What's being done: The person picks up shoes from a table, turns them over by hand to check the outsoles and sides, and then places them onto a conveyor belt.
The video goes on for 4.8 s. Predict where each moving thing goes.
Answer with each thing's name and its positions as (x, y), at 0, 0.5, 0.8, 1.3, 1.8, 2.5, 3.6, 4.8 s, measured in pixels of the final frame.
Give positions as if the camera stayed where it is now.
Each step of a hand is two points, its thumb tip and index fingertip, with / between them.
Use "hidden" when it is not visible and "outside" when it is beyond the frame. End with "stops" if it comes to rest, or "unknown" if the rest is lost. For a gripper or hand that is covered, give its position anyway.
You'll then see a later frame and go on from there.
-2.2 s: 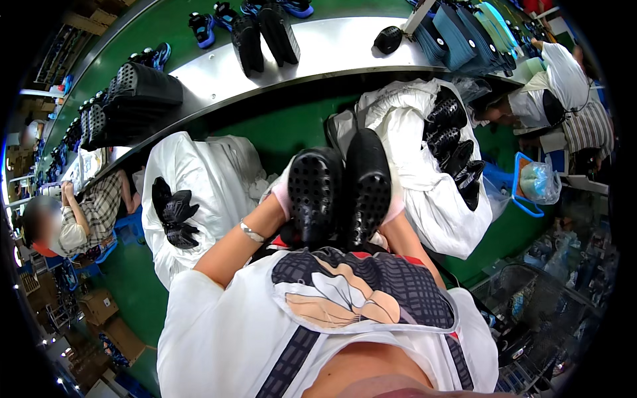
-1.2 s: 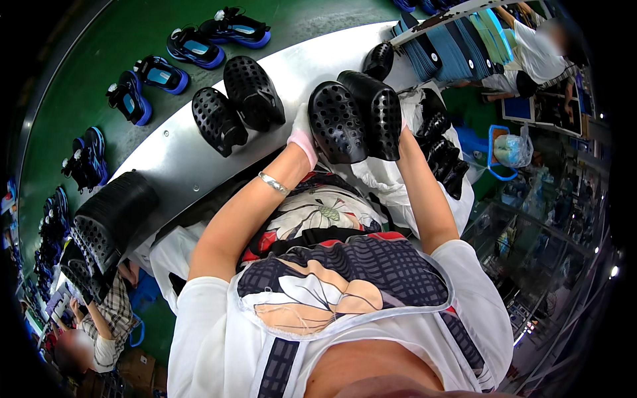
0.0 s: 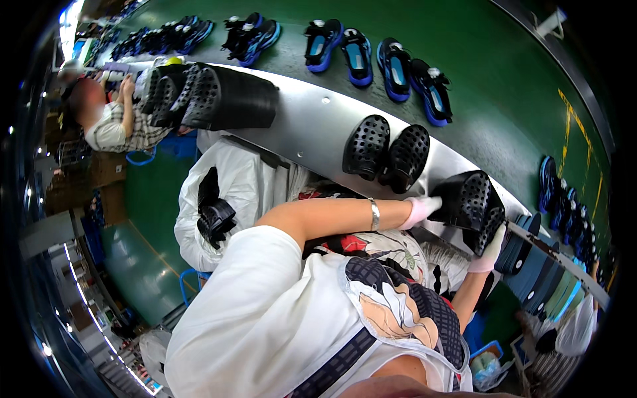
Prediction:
stack of black perforated shoe inserts: (488, 227) (484, 228) (489, 234) (491, 219) (493, 224) (489, 206) (485, 219) (485, 219)
black and blue sneaker: (240, 33) (240, 33) (240, 33) (231, 38) (239, 39) (302, 54) (387, 69) (365, 58)
black and blue sneaker: (260, 42) (260, 42) (260, 42) (260, 42) (260, 41) (330, 57) (388, 62) (388, 62)
left hand: (440, 201)/(440, 213) (419, 161)/(429, 167) (275, 26)/(273, 26) (225, 58)/(221, 60) (244, 54)/(242, 54) (317, 63)/(308, 57) (386, 50)/(384, 49) (466, 204)/(447, 182)
right hand: (502, 224)/(494, 210) (499, 225)/(490, 213) (508, 235)/(505, 226) (505, 271)/(506, 267) (504, 262)/(506, 259) (492, 243)/(498, 238) (472, 258)/(487, 250) (483, 235)/(499, 239)

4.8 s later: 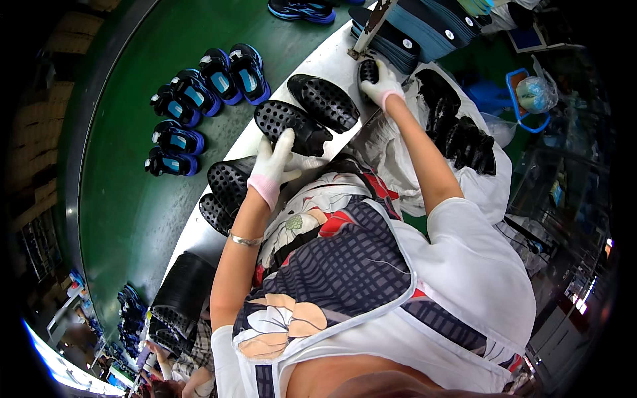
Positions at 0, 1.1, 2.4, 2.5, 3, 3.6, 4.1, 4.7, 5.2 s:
stack of black perforated shoe inserts: (291, 127) (317, 85) (306, 101) stops
stack of black perforated shoe inserts: (323, 101) (348, 65) (335, 85) (361, 100) (338, 74) stops
black perforated shoe insert: hidden hidden hidden hidden (324, 47) (180, 218) (172, 192) hidden hidden
left hand: (289, 130)/(279, 134) (310, 83)/(309, 92) (260, 158)/(279, 140) (272, 150)/(291, 135) (213, 167)/(234, 140) (151, 215)/(159, 202) (173, 201)/(172, 196) (189, 182)/(190, 182) (190, 183)/(192, 185)
right hand: (365, 83)/(377, 60) (356, 91)/(353, 49) (345, 86)/(323, 60) (367, 84)/(342, 59) (360, 60)/(332, 31) (182, 225)/(177, 201) (175, 196)/(182, 177) (166, 182)/(173, 174) (167, 185)/(168, 181)

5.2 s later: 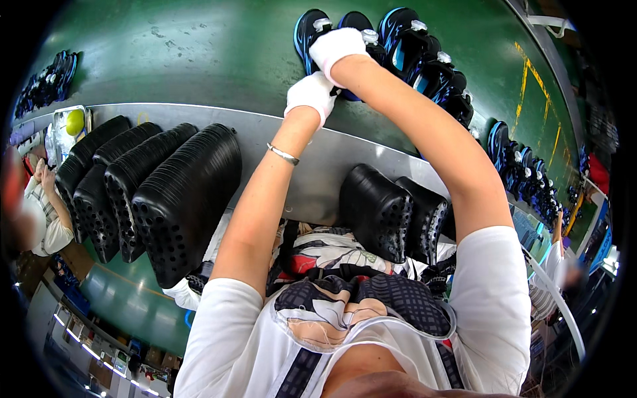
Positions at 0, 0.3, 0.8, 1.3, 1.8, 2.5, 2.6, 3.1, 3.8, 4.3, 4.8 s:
black and blue sneaker: (313, 42) (311, 35) (287, 41) (272, 43) stops
black and blue sneaker: (358, 33) (358, 33) (358, 33) (358, 33) (358, 33) (358, 33) (358, 33) (358, 33) (318, 30) (313, 22) (304, 19)
black perforated shoe insert: hidden hidden hidden hidden (491, 231) (381, 184) (365, 161) (331, 97) (335, 55) hidden hidden
left hand: (334, 90)/(325, 89) (330, 87)/(324, 84) (296, 76)/(293, 49) (317, 119)/(312, 94) (327, 146)/(321, 123) (394, 191)/(404, 152) (379, 171)/(383, 135) (330, 87)/(342, 85) (335, 75)/(331, 69) (325, 74)/(319, 70) (322, 64)/(314, 64)
right hand: (330, 61)/(327, 56) (328, 59)/(324, 53) (491, 220)/(493, 211) (474, 257)/(480, 251) (479, 257)/(488, 250) (409, 224)/(418, 203) (386, 205)/(398, 172) (346, 128)/(367, 128) (354, 62)/(372, 63) (320, 53)/(317, 46) (314, 40)/(309, 30)

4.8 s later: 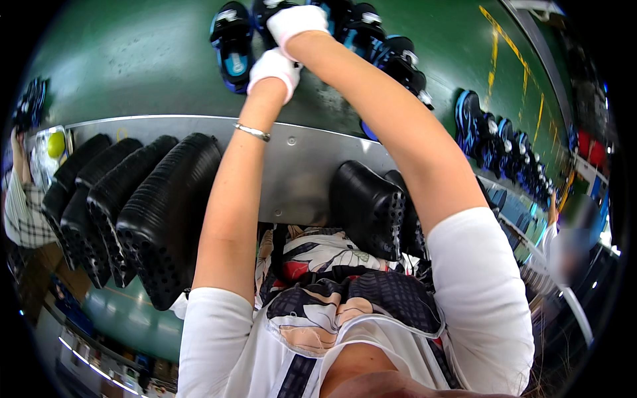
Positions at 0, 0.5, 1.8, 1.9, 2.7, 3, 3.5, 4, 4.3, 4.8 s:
black and blue sneaker: (274, 18) (220, 27) stops
black and blue sneaker: (328, 12) outside (332, 43) (332, 43) (332, 43) (332, 43) (334, 44) (332, 40) (327, 42) (320, 42)
black and blue sneaker: (362, 32) (342, 37) (374, 89) stops
black and blue sneaker: (394, 58) (378, 56) (406, 62) stops
black and blue sneaker: (410, 92) (399, 86) (424, 82) stops
black perforated shoe insert: hidden hidden (478, 211) (477, 210) (480, 223) (390, 193) (353, 98) hidden hidden hidden
left hand: (296, 63)/(288, 63) (328, 37)/(318, 18) (318, 111)/(309, 92) (322, 120)/(311, 101) (429, 168)/(415, 133) (379, 129)/(392, 129) (334, 86)/(327, 85) (348, 97)/(340, 89) (346, 96)/(333, 88) (337, 96)/(328, 88)
right hand: (285, 38)/(280, 29) (347, 101)/(356, 92) (471, 235)/(483, 222) (467, 234)/(483, 217) (469, 248)/(495, 225) (406, 230)/(409, 189) (365, 124)/(380, 119) (347, 69)/(357, 70) (343, 69)/(341, 65) (335, 61)/(332, 58)

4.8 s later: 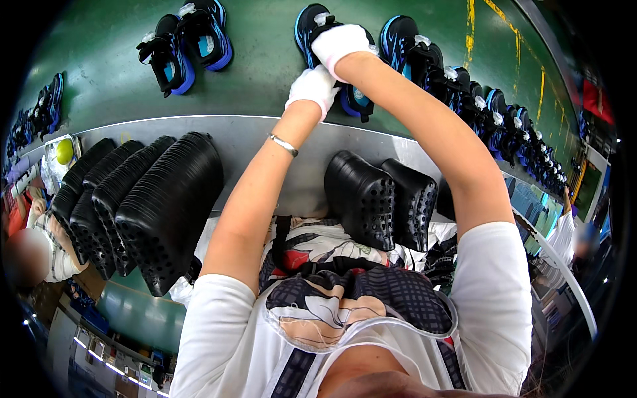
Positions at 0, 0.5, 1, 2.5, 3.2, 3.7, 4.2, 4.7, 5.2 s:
black and blue sneaker: (317, 35) (300, 27) (292, 52) (259, 51) (259, 51) (259, 51) (259, 51) (235, 45) (208, 51)
black and blue sneaker: (356, 90) (356, 90) (356, 90) (356, 90) (322, 46) (315, 41) (308, 34) (274, 48) (251, 49)
black perforated shoe insert: hidden hidden (491, 217) (328, 136) (341, 80) hidden hidden hidden hidden
left hand: (336, 87)/(327, 79) (318, 72)/(308, 56) (292, 86)/(284, 61) (331, 138)/(331, 114) (335, 98)/(329, 89) (343, 90)/(332, 83) (335, 85)/(321, 71) (267, 85)/(265, 61) (290, 121)/(288, 102)
right hand: (331, 52)/(329, 50) (356, 76)/(361, 72) (487, 239)/(490, 234) (348, 182)/(368, 156) (352, 79)/(371, 91) (332, 73)/(330, 65) (308, 55)/(316, 52) (487, 175)/(486, 162) (477, 222)/(492, 204)

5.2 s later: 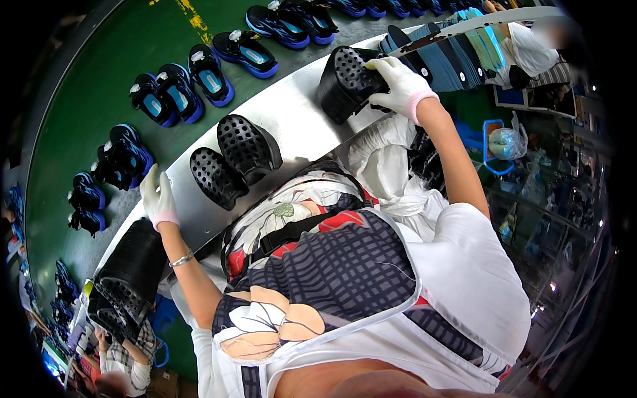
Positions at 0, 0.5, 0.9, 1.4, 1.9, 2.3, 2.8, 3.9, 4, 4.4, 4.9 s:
black and blue sneaker: (153, 99) (153, 99) (153, 99) (153, 99) (145, 100) (140, 116) (142, 115) (137, 142) (136, 145) (131, 150) (129, 152)
black perforated shoe insert: (357, 72) (374, 63) (192, 150) (147, 164) (153, 113) (144, 116) hidden hidden hidden hidden hidden
black perforated shoe insert: hidden hidden hidden hidden hidden hidden hidden hidden hidden (383, 71) (404, 64)
left hand: (162, 174)/(155, 165) (162, 177)/(158, 168) (144, 141)/(181, 114) (117, 162)/(133, 150) (169, 123)/(165, 118) (175, 123)/(172, 119) (175, 124)/(174, 124) (157, 154)/(145, 144) (156, 155)/(144, 145) (147, 158)/(133, 147) (142, 156)/(127, 150)
right hand: (376, 95)/(371, 65) (394, 91)/(391, 56) (225, 164)/(200, 130) (156, 179)/(171, 151) (159, 117)/(176, 97) (150, 115)/(158, 102) (159, 116)/(159, 113) (373, 74)/(372, 70) (385, 78)/(385, 74) (396, 99)/(391, 86) (411, 99)/(411, 85)

